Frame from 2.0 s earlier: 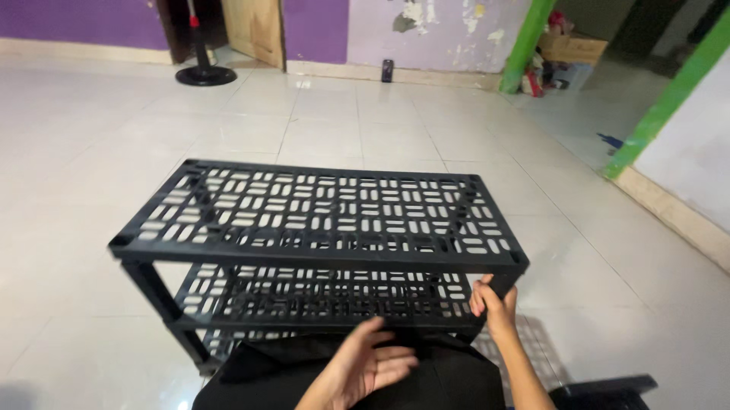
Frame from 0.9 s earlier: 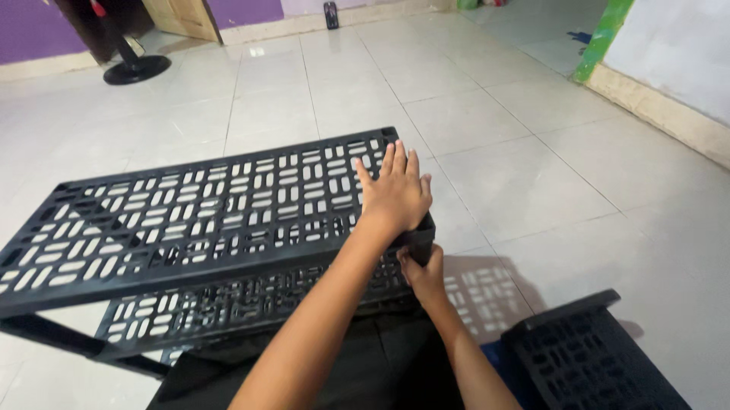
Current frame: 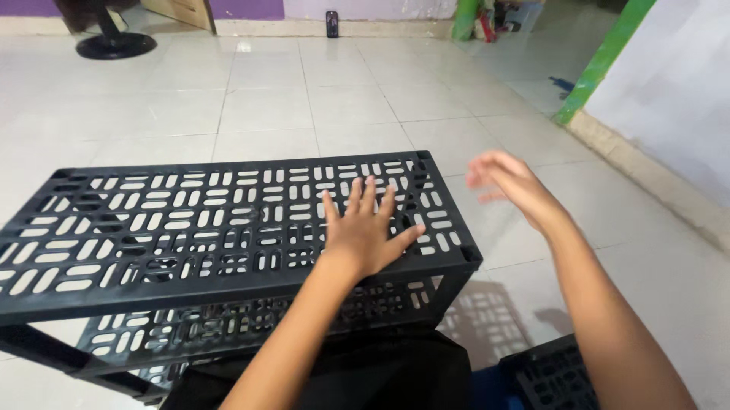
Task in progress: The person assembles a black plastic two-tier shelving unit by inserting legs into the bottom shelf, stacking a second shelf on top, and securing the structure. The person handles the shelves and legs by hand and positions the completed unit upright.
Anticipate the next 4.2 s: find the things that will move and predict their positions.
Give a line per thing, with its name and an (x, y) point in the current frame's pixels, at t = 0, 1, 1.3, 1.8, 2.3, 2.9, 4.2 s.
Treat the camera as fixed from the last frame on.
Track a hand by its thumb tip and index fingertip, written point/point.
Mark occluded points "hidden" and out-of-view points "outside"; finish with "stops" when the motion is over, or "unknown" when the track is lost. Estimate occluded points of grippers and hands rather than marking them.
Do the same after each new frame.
black plastic shelving unit: (240, 256) (240, 255) (226, 259) (186, 316) (193, 349) (151, 334) (241, 281)
left hand: (421, 230)/(390, 189) (407, 231)/(374, 189) (330, 260)/(326, 217) outside outside/(24, 369) (125, 398)/(132, 367) (75, 257)/(107, 251)
right hand: (486, 167)/(475, 167) (403, 151)/(408, 160) (372, 149)/(376, 139) (255, 339)/(173, 304) (262, 323)/(276, 223) outside outside/(60, 354)

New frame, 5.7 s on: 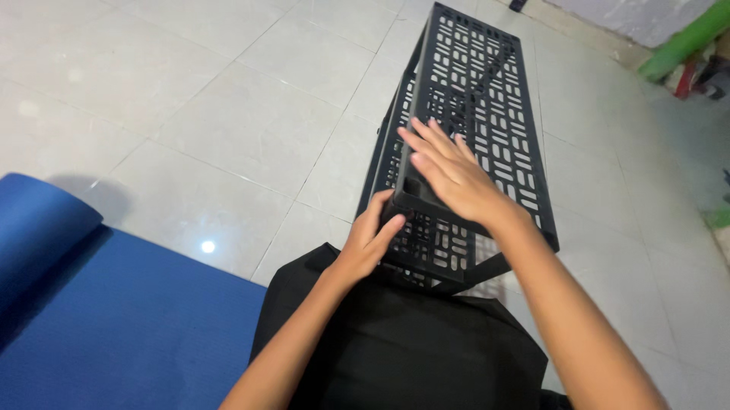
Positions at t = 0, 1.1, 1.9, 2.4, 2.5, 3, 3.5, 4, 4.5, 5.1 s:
black plastic shelving unit: (462, 154) (443, 142) (493, 158) (489, 153) (490, 154) (521, 168) (534, 151) (540, 153) (553, 154) (526, 122)
left hand: (400, 216)/(396, 195) (407, 214)/(404, 195) (411, 207)/(408, 182) (411, 197)/(414, 179) (412, 196)/(414, 176) (462, 173)/(445, 144) (504, 141)/(464, 99) (507, 144)/(464, 98) (577, 288)/(556, 244) (541, 210)/(519, 191)
right hand: (415, 159)/(402, 132) (383, 147)/(386, 153) (376, 149)/(379, 148) (376, 147)/(383, 143) (376, 145)/(384, 139) (530, 164)/(539, 135) (567, 168)/(574, 157) (609, 182)/(559, 178) (539, 246)/(520, 235) (476, 251)/(467, 245)

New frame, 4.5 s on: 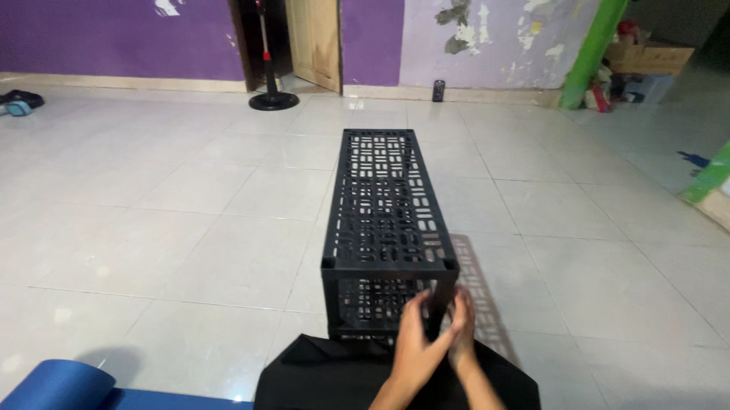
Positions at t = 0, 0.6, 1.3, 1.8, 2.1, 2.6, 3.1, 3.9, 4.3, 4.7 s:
black plastic shelving unit: (384, 228) (364, 211) (357, 217) (356, 208) (355, 204) (366, 224) (361, 229) (338, 218) (510, 295) (510, 295)
left hand: (451, 323)/(426, 292) (428, 264)/(409, 255) (253, 229)/(252, 234) (258, 227)/(259, 235) (259, 228)/(260, 234) (242, 253)/(217, 262) (334, 274)/(344, 278) (365, 290)/(377, 295) (541, 342)/(559, 351) outside
right hand: (458, 292)/(446, 288) (416, 315)/(410, 312) (454, 285)/(451, 282) (489, 179)/(478, 183) (489, 181)/(474, 189) (503, 237)/(496, 234) (454, 299)/(484, 292) (422, 300)/(440, 279) (628, 367)/(610, 352) outside

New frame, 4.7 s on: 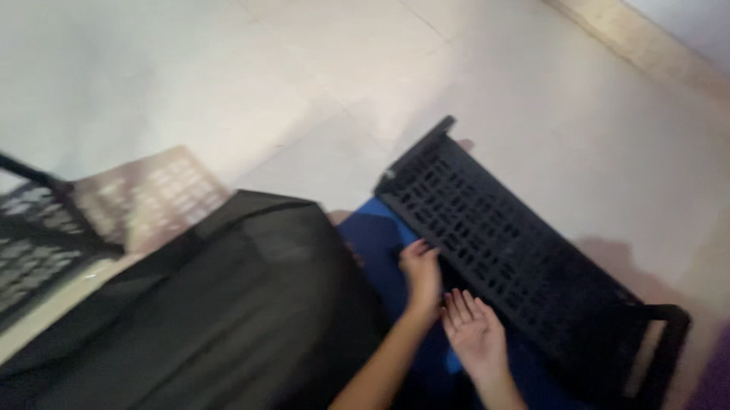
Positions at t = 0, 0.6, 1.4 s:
black shelf with side handles: (519, 256) (519, 256) (546, 240)
left hand: (430, 246)/(421, 237) (411, 243)/(406, 236) (412, 250)/(409, 243)
right hand: (482, 297)/(465, 289) (502, 297)/(467, 297) (576, 277)/(570, 260)

